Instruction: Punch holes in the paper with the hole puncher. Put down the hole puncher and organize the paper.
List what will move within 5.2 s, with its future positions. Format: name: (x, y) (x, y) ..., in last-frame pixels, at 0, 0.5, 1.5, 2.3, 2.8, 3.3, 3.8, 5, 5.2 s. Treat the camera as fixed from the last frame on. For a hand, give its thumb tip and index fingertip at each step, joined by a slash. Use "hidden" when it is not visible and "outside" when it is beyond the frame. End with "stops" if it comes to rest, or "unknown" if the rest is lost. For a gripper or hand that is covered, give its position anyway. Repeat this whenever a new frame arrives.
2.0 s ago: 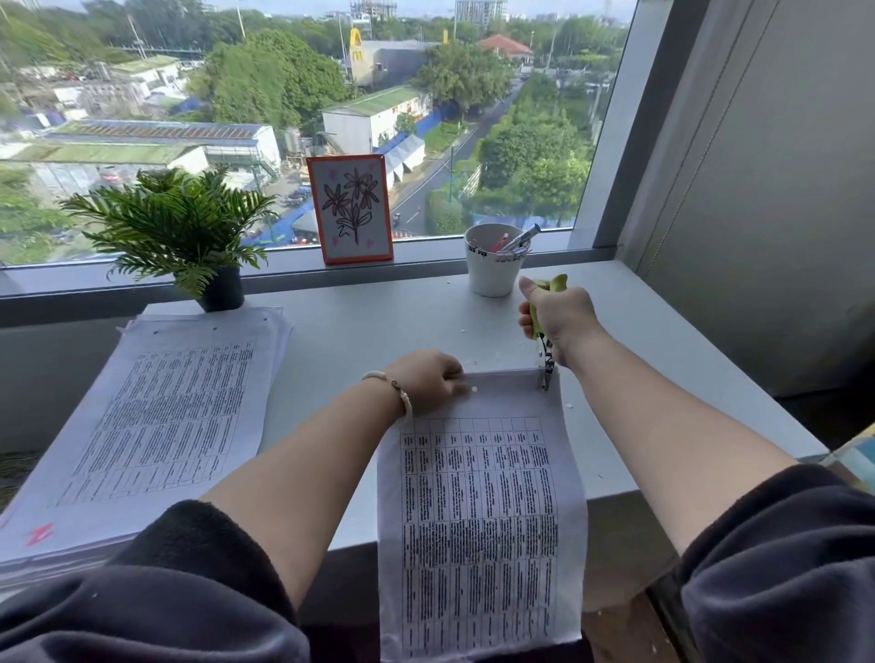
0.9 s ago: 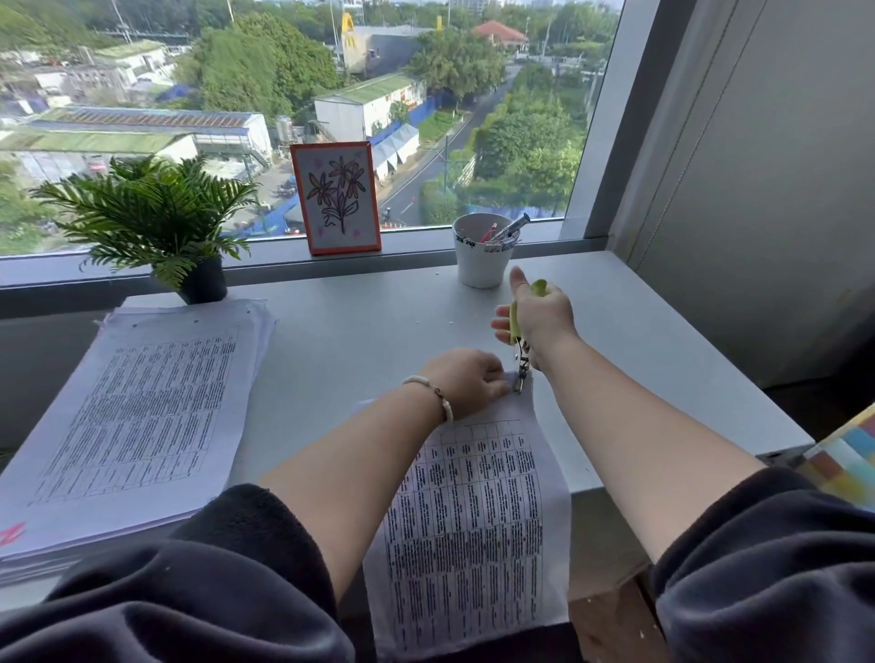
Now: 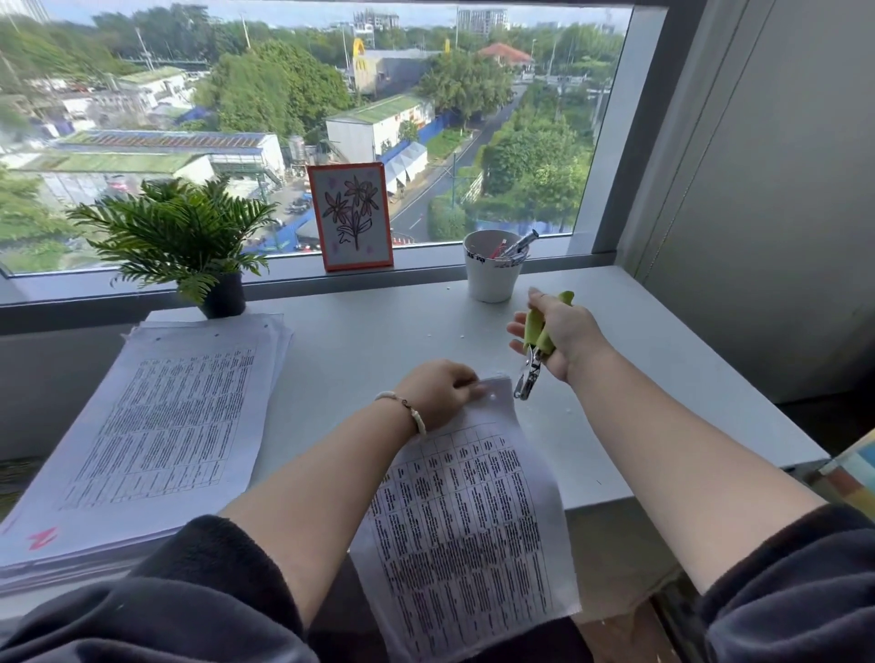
green-handled hole puncher: (535, 347) (485, 427) (235, 378) (307, 322) (331, 340) (331, 340) (331, 340) hidden hidden
single printed sheet of paper: (465, 526) (368, 467) (147, 417) (181, 411) (180, 421) hidden hidden hidden hidden
stack of printed papers: (159, 437) (159, 437) (159, 437) (159, 437) (159, 437) (180, 459) (187, 472) (342, 419) (325, 436)
left hand: (487, 386)/(475, 394) (351, 324)/(346, 336) (81, 439)/(62, 410) (106, 436)/(88, 389) (120, 422)/(84, 417) (141, 443)/(94, 449) (127, 465)/(131, 472) (130, 329)/(133, 297) (256, 396)/(254, 357)
right hand: (525, 290)/(519, 309) (412, 426)/(441, 430) (219, 374)/(250, 380) (296, 329)/(322, 311) (229, 394)/(228, 403) (237, 415)/(242, 417) (271, 419)/(260, 408) (360, 313)/(318, 317) (303, 337)/(269, 346)

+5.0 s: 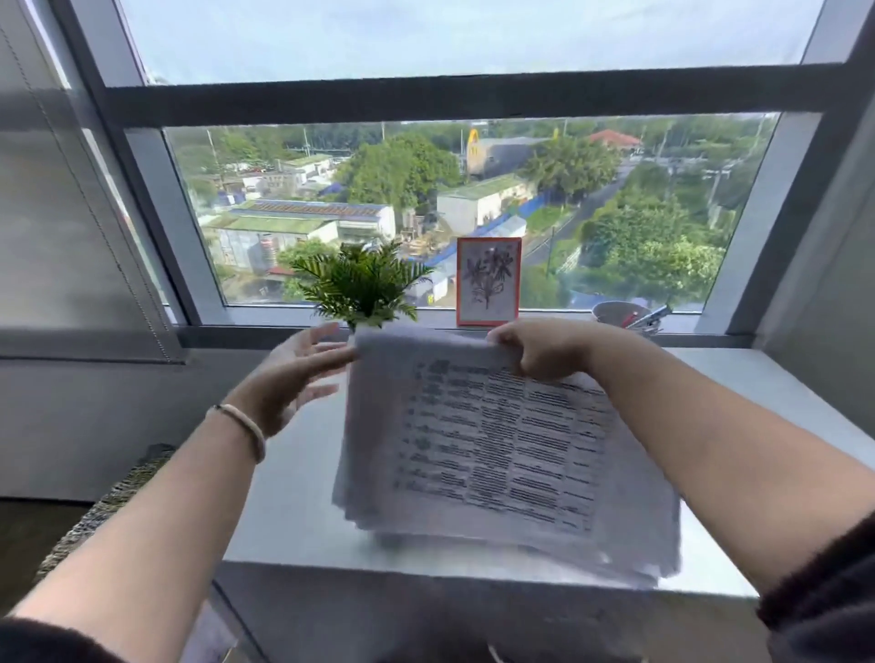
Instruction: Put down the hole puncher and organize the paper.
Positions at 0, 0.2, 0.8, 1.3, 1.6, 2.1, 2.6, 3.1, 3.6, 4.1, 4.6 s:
stack of printed papers: (503, 448) (489, 461) (447, 384) (443, 374) (481, 330) (458, 361) (468, 346) (468, 471) (479, 428) (476, 398) (481, 409)
left hand: (367, 350)/(354, 328) (438, 416)/(429, 386) (399, 427)/(399, 419) (426, 439)/(416, 427) (423, 415)/(399, 442) (431, 449)/(422, 445) (409, 423)/(400, 420) (325, 473)/(346, 463) (355, 425)/(375, 425) (396, 444)/(393, 411) (398, 445)/(391, 424)
right hand: (521, 361)/(484, 360) (470, 375)/(437, 379) (503, 421)/(493, 411) (488, 438)/(495, 427) (503, 412)/(505, 411) (500, 462)/(506, 471) (512, 464)/(512, 436) (589, 437)/(556, 419) (587, 462)/(561, 439) (559, 446)/(552, 415) (563, 450)/(555, 425)

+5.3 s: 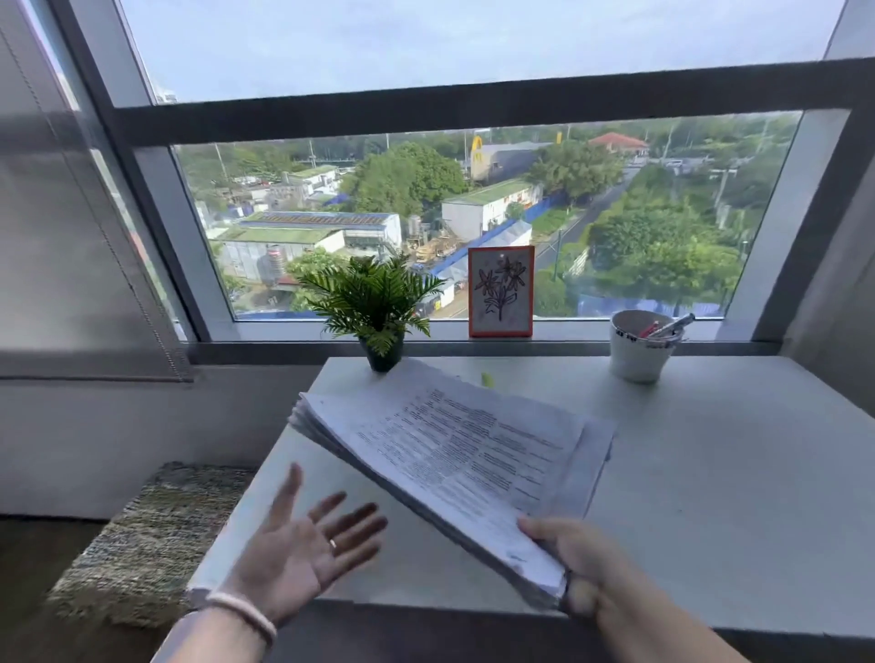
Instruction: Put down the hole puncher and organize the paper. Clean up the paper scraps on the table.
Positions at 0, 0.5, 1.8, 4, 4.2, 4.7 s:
green-handled hole puncher: (488, 381) (488, 381) hidden (467, 396) stops
stack of printed papers: (458, 458) (354, 506) (345, 437) stops
left hand: (309, 468)/(358, 489) (282, 534)/(302, 508) unknown
right hand: (508, 538)/(492, 537) (471, 484)/(457, 507) unknown

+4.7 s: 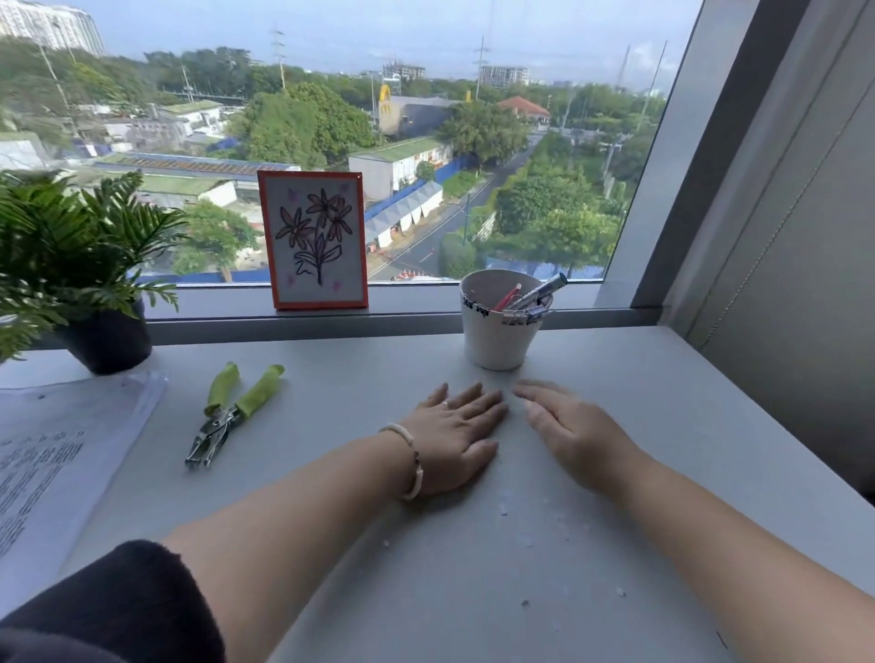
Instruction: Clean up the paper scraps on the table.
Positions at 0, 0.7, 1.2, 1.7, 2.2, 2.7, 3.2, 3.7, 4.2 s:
small white paper scraps: (554, 536) (488, 491) (499, 496) (495, 498) (483, 489) (489, 494) (487, 506) (464, 546) (501, 626)
left hand: (498, 436)/(506, 395) (433, 389)/(422, 355) (444, 474)/(463, 448) (416, 431)/(414, 388) (430, 453)/(441, 435) (369, 505)/(333, 452) (479, 495)/(491, 454) (390, 463)/(409, 441) (471, 587)/(496, 539)
right hand: (520, 402)/(508, 388) (477, 437)/(455, 433) (526, 385)/(533, 371) (518, 405)/(511, 379) (501, 492)/(511, 493) (606, 552)/(668, 505) (560, 470)/(558, 437) (431, 574)/(447, 466) (618, 531)/(562, 505)

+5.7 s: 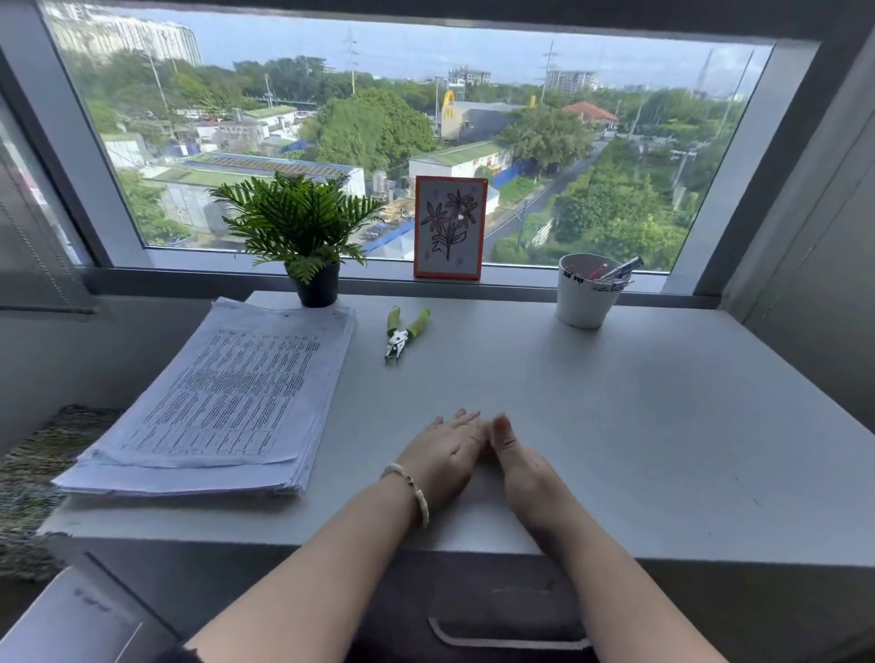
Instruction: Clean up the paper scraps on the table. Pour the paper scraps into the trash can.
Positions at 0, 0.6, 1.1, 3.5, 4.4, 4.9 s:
small white paper scraps: (488, 451) (510, 471) (494, 459) stops
white plastic trash can: (82, 629) (82, 629) (82, 629) outside outside outside
left hand: (483, 424)/(493, 419) (517, 329)/(512, 349) (419, 423)/(425, 410) unknown
right hand: (490, 421)/(450, 432) (515, 351)/(478, 345) unknown

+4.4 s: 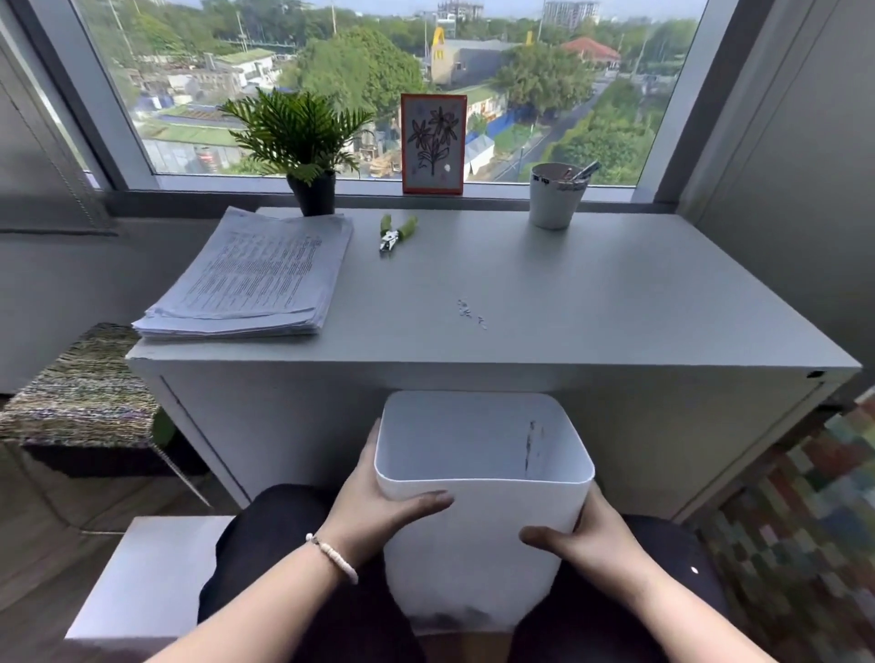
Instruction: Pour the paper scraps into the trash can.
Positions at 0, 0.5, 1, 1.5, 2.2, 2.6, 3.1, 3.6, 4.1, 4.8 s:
white plastic trash can: (479, 499) (464, 491) (463, 481) (464, 475) (462, 476) (460, 477) (461, 478) (453, 486) (460, 492) (154, 448)
left hand: (455, 502)/(410, 411) (431, 488)/(366, 391) (428, 481)/(374, 393) (427, 479)/(374, 392) (428, 482)/(375, 391) (423, 488)/(373, 392) (425, 489)/(374, 391) (420, 494)/(369, 394) (421, 502)/(371, 411) outside
right hand: (523, 545)/(543, 472) (513, 530)/(527, 460) (606, 423)/(566, 424) (468, 286)/(479, 271) (429, 384)/(418, 343) (450, 317)/(435, 316) (437, 353)/(438, 316) (470, 437)/(438, 436) (523, 422)/(533, 394) (356, 333)/(269, 244)

